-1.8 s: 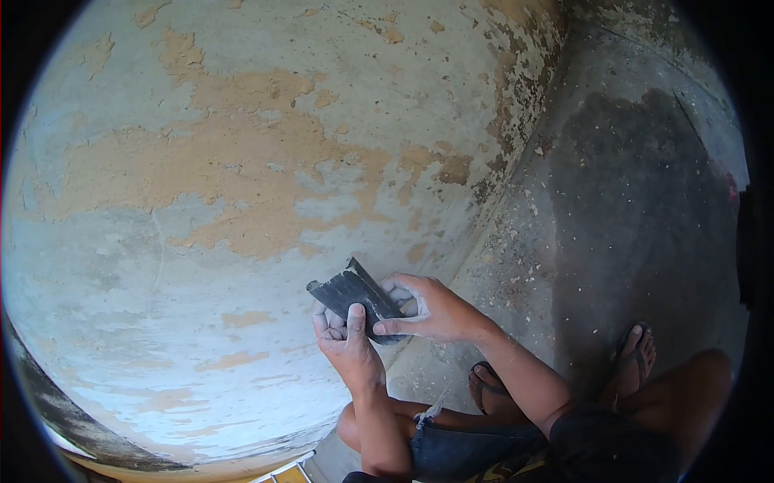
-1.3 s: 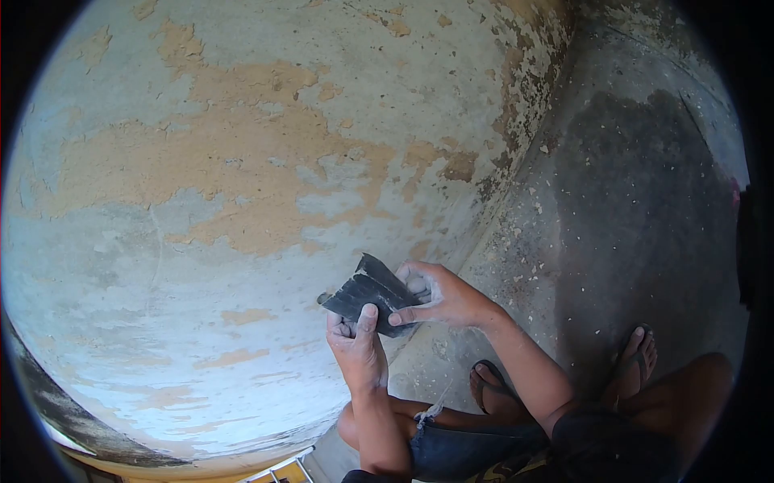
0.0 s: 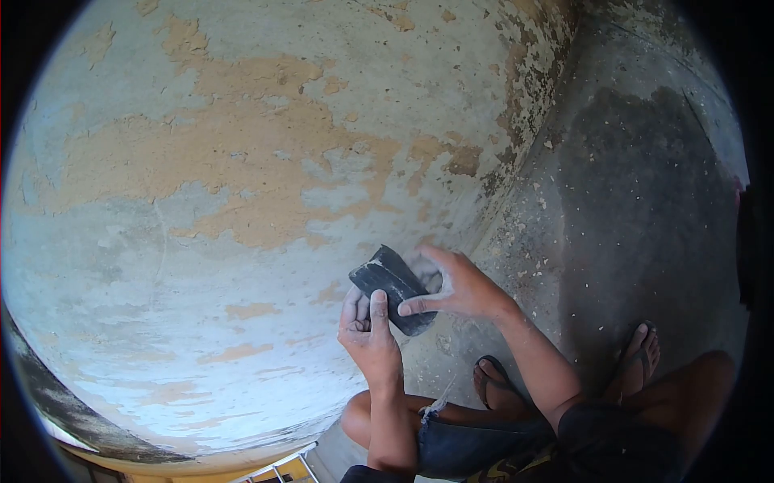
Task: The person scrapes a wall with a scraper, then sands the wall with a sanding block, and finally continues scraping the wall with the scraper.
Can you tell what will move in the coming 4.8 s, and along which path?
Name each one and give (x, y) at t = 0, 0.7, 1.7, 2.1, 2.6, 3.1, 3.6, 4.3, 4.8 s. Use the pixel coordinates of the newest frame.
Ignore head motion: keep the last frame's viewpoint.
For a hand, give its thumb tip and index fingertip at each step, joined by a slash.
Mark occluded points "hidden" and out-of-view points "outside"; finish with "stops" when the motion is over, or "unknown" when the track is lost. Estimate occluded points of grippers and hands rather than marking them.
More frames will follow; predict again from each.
folded black sandpaper: (393, 290) (394, 296) (371, 299) (361, 303) (367, 331) (355, 329) (350, 337) (353, 309) (356, 317)
left hand: (378, 293)/(371, 278) (377, 301)/(360, 284) (343, 304)/(327, 287) (337, 299)/(321, 289) (332, 336)/(345, 302) (339, 332)/(334, 312) (328, 354)/(336, 320) (309, 309)/(302, 293) (335, 312)/(334, 310)
right hand: (402, 313)/(407, 265) (407, 285)/(400, 269) (395, 312)/(389, 288) (387, 299)/(375, 295) (390, 314)/(385, 339) (383, 335)/(372, 330) (378, 348)/(373, 341) (375, 315)/(363, 325) (367, 347)/(362, 328)

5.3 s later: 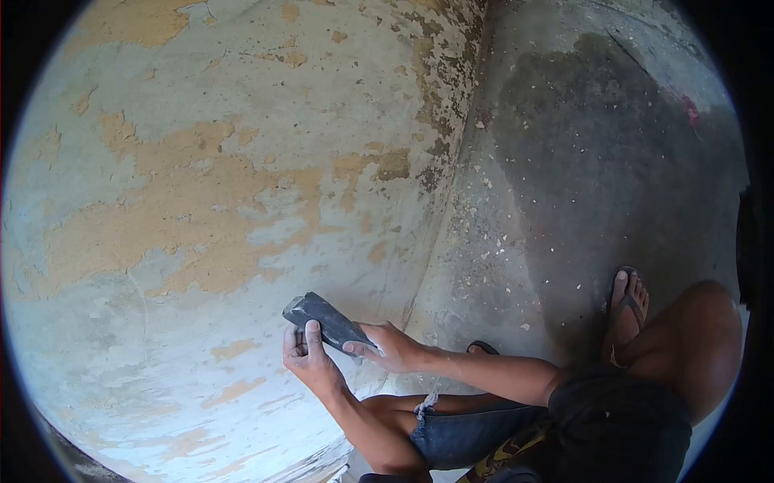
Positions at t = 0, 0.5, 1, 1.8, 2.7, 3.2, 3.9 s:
folded black sandpaper: (329, 324) (394, 253) (387, 280) (390, 264) (402, 228) (390, 269) (393, 239)
left hand: (314, 322)/(309, 313) (346, 293)/(294, 303) (347, 279)/(293, 285) (352, 276)/(293, 281) (356, 281)/(297, 282) (361, 280)/(304, 274) (361, 280)/(303, 274)
right hand: (345, 347)/(343, 333) (392, 276)/(397, 277) (385, 293)/(392, 291) (386, 282)/(390, 282) (391, 251)/(394, 245) (387, 283)/(391, 277) (385, 265)/(390, 259)

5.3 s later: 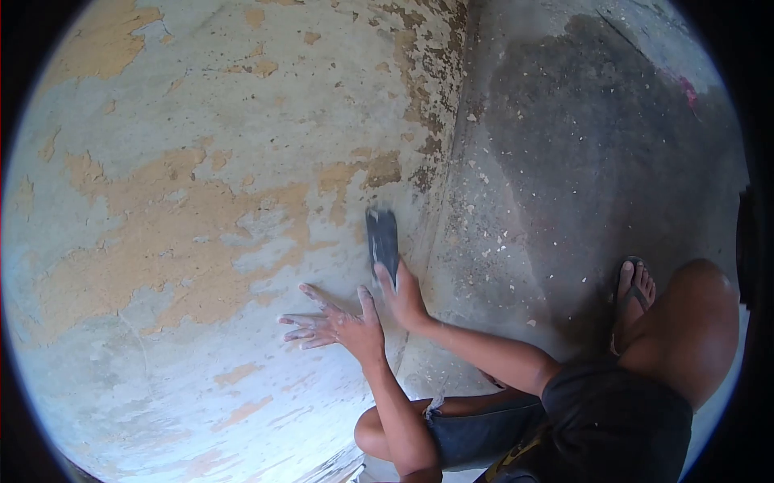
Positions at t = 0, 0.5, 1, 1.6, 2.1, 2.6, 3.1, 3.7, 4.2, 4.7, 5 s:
folded black sandpaper: (383, 245) (383, 247) (380, 281) (385, 238) (377, 280) (377, 262) (377, 236) (376, 269) (384, 240) (391, 277) (393, 243)
right hand: (378, 268)/(383, 262) (377, 277)/(381, 270) (378, 304)/(381, 296) (378, 271)/(382, 262) (375, 301)/(379, 288) (374, 289)/(379, 279) (372, 266)/(378, 255) (376, 289)/(380, 281) (380, 266)/(384, 262) (387, 295)/(391, 286) (386, 274)/(390, 269)

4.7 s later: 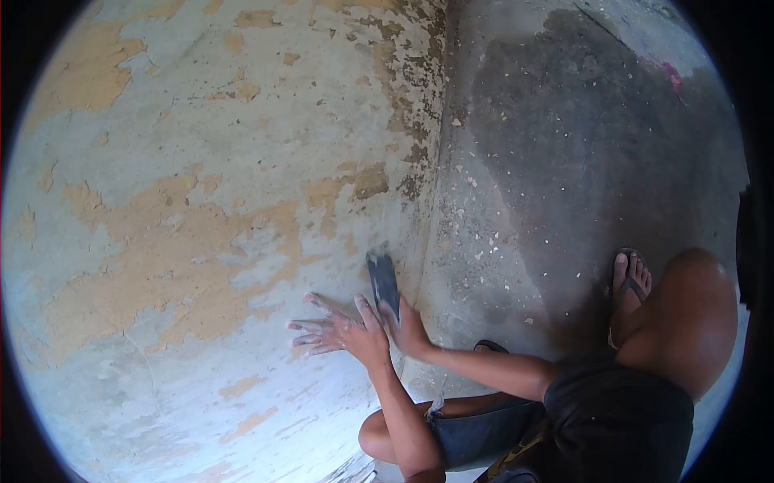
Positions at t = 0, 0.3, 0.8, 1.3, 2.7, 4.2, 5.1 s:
folded black sandpaper: (385, 285) (385, 252) (389, 288) (391, 259) (395, 288) (411, 280) (414, 276)
right hand: (382, 303)/(386, 294) (380, 282)/(384, 278) (389, 297)/(392, 292) (387, 280)/(389, 272) (392, 304)/(395, 299) (409, 290)/(413, 281) (409, 293)/(414, 288)

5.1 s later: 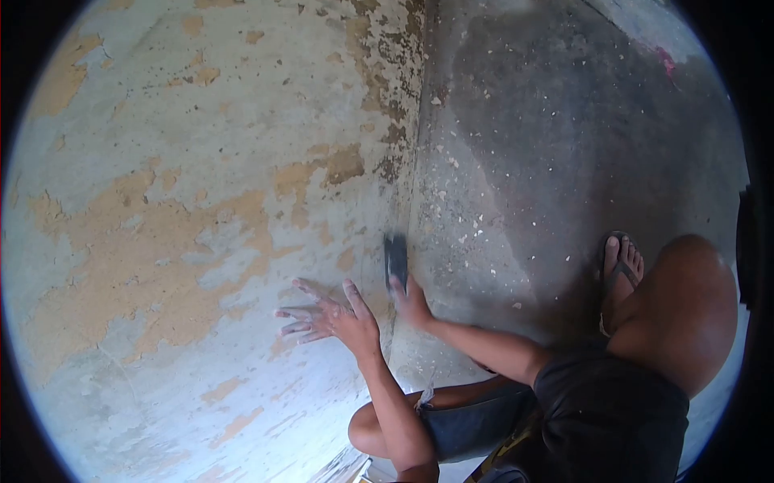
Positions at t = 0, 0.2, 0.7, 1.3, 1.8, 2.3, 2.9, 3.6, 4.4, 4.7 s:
folded black sandpaper: (395, 262) (397, 246) (394, 278) (400, 233) (402, 251) (396, 260) (402, 242) (407, 230) (411, 231) (399, 250)
left hand: (347, 285)/(296, 285) (347, 285)/(296, 283) (351, 283)/(300, 280) (354, 290)/(304, 285) (347, 293)/(303, 286) (351, 291)/(308, 282) (358, 293)/(311, 285) stops
right hand: (391, 281)/(396, 275) (393, 263)/(396, 253) (392, 294)/(395, 289) (393, 256)/(399, 252) (392, 263)/(395, 261) (384, 285)/(389, 265) (398, 262)/(400, 254) (399, 253)/(404, 249) (402, 255)/(406, 253) (394, 268)/(396, 263)

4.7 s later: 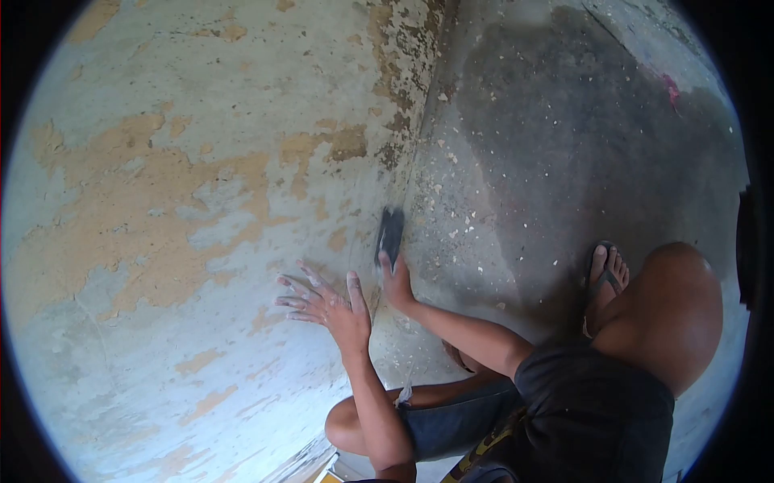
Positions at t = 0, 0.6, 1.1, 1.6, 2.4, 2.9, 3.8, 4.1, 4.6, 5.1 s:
folded black sandpaper: (389, 238) (379, 264) (386, 250) (392, 224) (384, 225) (388, 233) (393, 247) (399, 240) (394, 248) (401, 219)
right hand: (383, 255)/(385, 252) (377, 271)/(383, 263) (379, 267)/(386, 260) (380, 250)/(384, 243) (376, 242)/(380, 236) (382, 249)/(385, 246) (388, 260)/(391, 257) (392, 254)/(396, 249) (389, 263)/(394, 257) (392, 234)/(395, 238)

